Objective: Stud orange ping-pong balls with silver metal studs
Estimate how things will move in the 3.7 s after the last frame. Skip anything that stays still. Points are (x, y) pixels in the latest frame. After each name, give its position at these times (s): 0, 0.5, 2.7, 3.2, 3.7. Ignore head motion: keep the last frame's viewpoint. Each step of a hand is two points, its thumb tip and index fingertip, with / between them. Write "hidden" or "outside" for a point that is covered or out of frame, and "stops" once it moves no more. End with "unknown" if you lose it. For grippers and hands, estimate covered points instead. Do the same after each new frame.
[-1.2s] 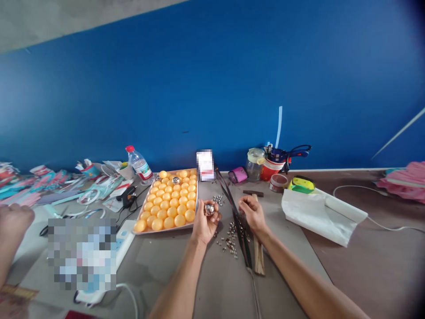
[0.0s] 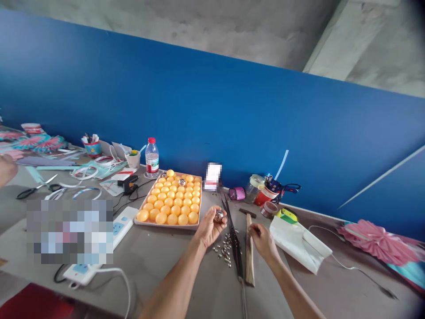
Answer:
left hand: (215, 207)/(219, 210) (223, 213)/(221, 208) (210, 203)/(216, 211) stops
right hand: (249, 227)/(249, 229) (250, 237)/(249, 227) (242, 243)/(240, 245) unknown

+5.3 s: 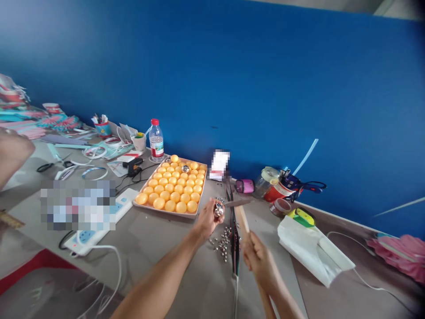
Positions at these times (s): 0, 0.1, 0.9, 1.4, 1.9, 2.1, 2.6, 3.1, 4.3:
silver-studded ball: (218, 209) (216, 207) (216, 207) (222, 208) (224, 207) (222, 196) (193, 169) hidden hidden
wooden-handled hammer: (250, 245) (243, 246) (266, 238) (256, 233) (257, 241) stops
left hand: (212, 196)/(219, 205) (212, 196)/(219, 206) (214, 198)/(218, 199) (223, 206)/(222, 201) (227, 204)/(222, 197) (228, 196)/(222, 189) (194, 173)/(195, 164) (202, 175)/(205, 168) (197, 167)/(197, 163)
right hand: (242, 240)/(243, 249) (238, 244)/(240, 252) (257, 230)/(259, 235) (251, 231)/(252, 224) (255, 228)/(251, 224) (256, 228)/(252, 225) (251, 228)/(247, 224) (252, 227)/(248, 224) (253, 225)/(248, 225)

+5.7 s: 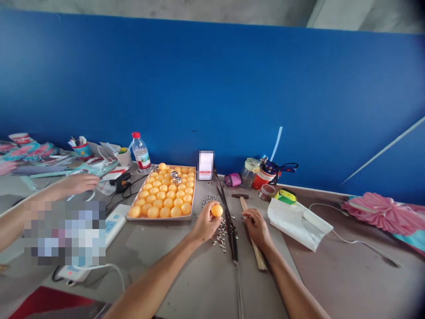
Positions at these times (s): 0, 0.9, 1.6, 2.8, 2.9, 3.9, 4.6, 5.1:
orange ping-pong ball: (216, 210) (211, 208) (211, 207) (219, 218) (217, 214) (208, 205) stops
long dark strap with cord: (229, 222) (229, 222) (229, 222) (229, 222) (229, 222) (237, 215) (243, 210) (248, 202)
left hand: (220, 218)/(219, 205) (215, 213)/(213, 203) (213, 212)/(212, 201) (222, 225)/(223, 211) (219, 219)/(220, 207) (211, 208)/(207, 199) stops
right hand: (246, 217)/(242, 216) (228, 211)/(225, 204) (242, 205)/(235, 199) (227, 214)/(222, 205) (226, 215)/(221, 206) (236, 210)/(236, 204) (240, 204)/(238, 201) (259, 204)/(257, 196)

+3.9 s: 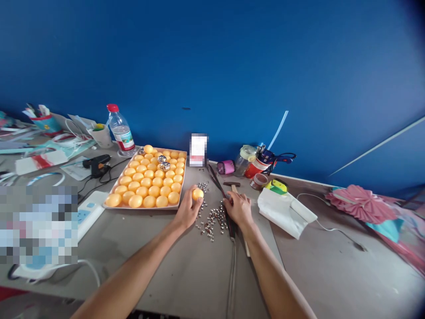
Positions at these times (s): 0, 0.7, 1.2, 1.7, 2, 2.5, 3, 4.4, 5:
long dark strap with cord: (226, 204) (235, 200) (243, 191) stops
pile of silver studs: (214, 221) (214, 221) (214, 221) (209, 222) (207, 222) (205, 222) (206, 222) (202, 225) (202, 218)
right hand: (227, 199)/(227, 193) (232, 195)/(229, 191) (251, 195)/(250, 186) (212, 219)/(219, 204) (201, 212)/(205, 198) (207, 201)/(206, 191) (198, 189)/(194, 182) (201, 225)/(193, 208) (195, 223)/(197, 198)

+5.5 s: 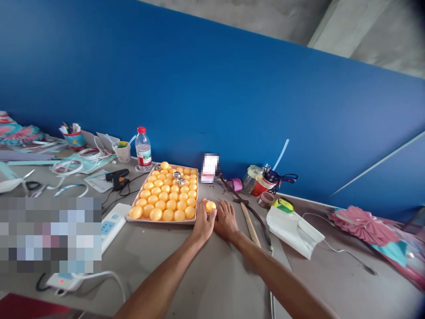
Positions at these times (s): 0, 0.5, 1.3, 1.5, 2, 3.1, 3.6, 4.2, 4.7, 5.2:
orange ping-pong ball: (211, 207) (212, 208) (214, 212) (215, 212) (217, 213) (221, 216) (217, 214) (219, 211) (218, 209) (222, 211)
left hand: (213, 210)/(209, 202) (214, 208)/(215, 205) (216, 217)/(215, 206) (216, 217)/(215, 206) (220, 218)/(219, 206) (225, 222)/(225, 208) (224, 218)/(219, 207) (221, 211)/(218, 205) (219, 211)/(215, 203) (224, 213)/(219, 206)
right hand: (213, 216)/(215, 204) (216, 212)/(219, 200) (225, 220)/(221, 216) (225, 219)/(222, 220) (224, 220)/(223, 218) (227, 219)/(226, 219) (227, 215)/(226, 215) (227, 214)/(226, 215) (231, 213)/(229, 212) (233, 214)/(232, 214)

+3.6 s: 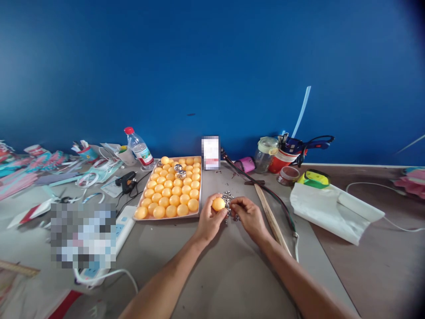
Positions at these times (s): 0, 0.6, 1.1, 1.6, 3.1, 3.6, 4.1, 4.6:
left hand: (227, 209)/(222, 196) (221, 202)/(220, 195) (220, 202)/(217, 192) (224, 204)/(221, 195) (224, 206)/(224, 197) (226, 208)/(224, 198) (222, 204)/(223, 195) (219, 203)/(220, 193)

